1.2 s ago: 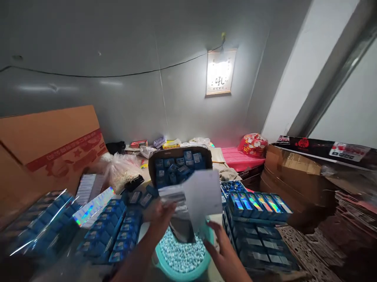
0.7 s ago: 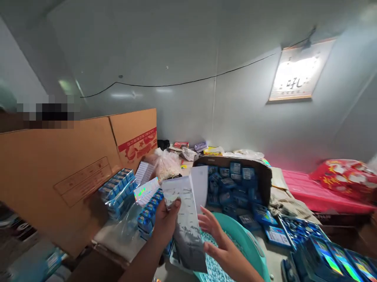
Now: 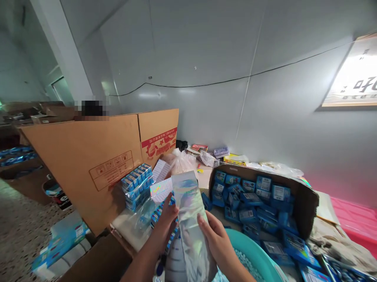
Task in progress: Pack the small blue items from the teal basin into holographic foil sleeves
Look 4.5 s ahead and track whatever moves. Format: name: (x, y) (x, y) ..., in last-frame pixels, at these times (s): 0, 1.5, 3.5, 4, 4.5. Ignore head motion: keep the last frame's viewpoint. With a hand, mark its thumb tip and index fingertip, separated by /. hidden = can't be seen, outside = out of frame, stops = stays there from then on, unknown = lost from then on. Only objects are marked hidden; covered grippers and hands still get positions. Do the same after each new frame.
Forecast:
folded holographic sticker sheet: (190, 227) (191, 213) hidden hidden (215, 254)
small holographic sticker strip: hidden hidden (159, 208) (157, 210) (176, 221)
left hand: (177, 206)/(172, 192) (188, 201)/(194, 192) (156, 208)/(153, 205) (152, 210)/(152, 208) (175, 218)/(174, 218)

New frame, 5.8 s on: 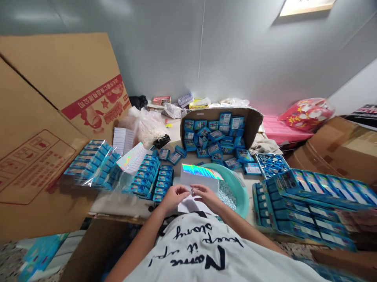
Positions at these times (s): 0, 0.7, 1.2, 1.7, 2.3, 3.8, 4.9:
folded holographic sticker sheet: (199, 185) (202, 193) (208, 198) (201, 189) (199, 188) (170, 205) (176, 174)
left hand: (191, 193)/(189, 194) (182, 215)/(189, 203) (187, 186)/(187, 185) (184, 190)/(182, 192) (182, 191)/(182, 189) (150, 193)/(150, 188) unknown
right hand: (194, 190)/(191, 186) (221, 188)/(222, 189) (236, 200)/(235, 200) (227, 192)/(227, 196) (220, 186)/(224, 182) (197, 190)/(188, 191) (192, 180)/(191, 172)

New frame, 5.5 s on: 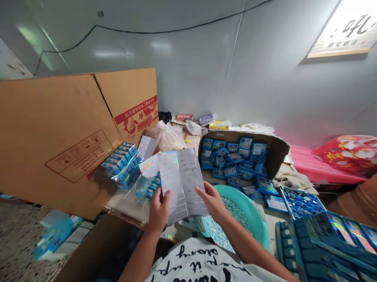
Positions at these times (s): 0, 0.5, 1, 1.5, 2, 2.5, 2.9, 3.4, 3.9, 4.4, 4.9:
folded holographic sticker sheet: (181, 185) (170, 177) (184, 199) (164, 199) (188, 219) (195, 215) (190, 214) (211, 219) (196, 214) (196, 208) (202, 213)
small holographic sticker strip: hidden hidden hidden hidden hidden hidden hidden (156, 191) (151, 189) (170, 191) (200, 195)
left hand: (170, 191)/(169, 185) (174, 199)/(170, 185) (164, 197)/(159, 186) (147, 190)/(143, 187) (187, 212)/(195, 199) (196, 220)/(204, 206) (201, 232)/(207, 224) (158, 193)/(151, 191) (152, 189)/(145, 184) (168, 191)/(165, 186) (200, 194)/(198, 191)

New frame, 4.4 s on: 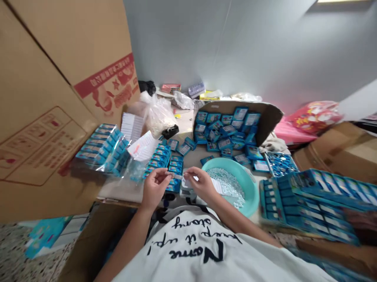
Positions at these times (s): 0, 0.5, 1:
small holographic sticker strip: (175, 175) (202, 172) hidden
left hand: (172, 175)/(167, 171) (202, 171)/(199, 168) (216, 179)/(210, 176)
right hand: (185, 173)/(185, 177) (214, 196)/(214, 189) (215, 200)/(210, 200)

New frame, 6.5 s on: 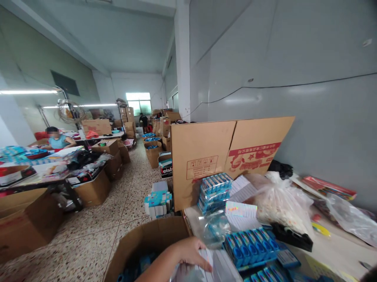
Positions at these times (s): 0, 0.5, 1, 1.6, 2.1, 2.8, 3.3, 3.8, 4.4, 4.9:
folded holographic sticker sheet: (212, 268) (222, 247) (270, 250) (278, 234) (318, 262) outside (300, 264) (302, 251) (281, 253) (303, 281)
left hand: (215, 281)/(208, 270) (220, 246)/(216, 237) (249, 228)/(248, 218) (261, 212)/(255, 199) (280, 250)/(288, 242) outside/(300, 266) (287, 249)/(275, 231) (290, 255)/(292, 245) (270, 229)/(266, 224) outside

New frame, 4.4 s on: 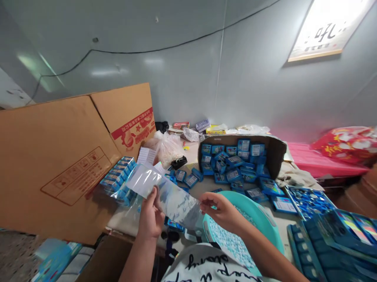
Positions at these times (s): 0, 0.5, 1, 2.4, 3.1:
folded holographic sticker sheet: (166, 196) (177, 202) (181, 210) (184, 211) (185, 212)
left hand: (156, 187)/(153, 185) (180, 205)/(180, 198) (174, 202)/(175, 185) (179, 207)/(178, 200) (177, 210)/(179, 199)
right hand: (201, 203)/(200, 207) (190, 202)/(191, 207) (185, 214)/(185, 213) (177, 230)/(178, 224) (181, 216)/(180, 216)

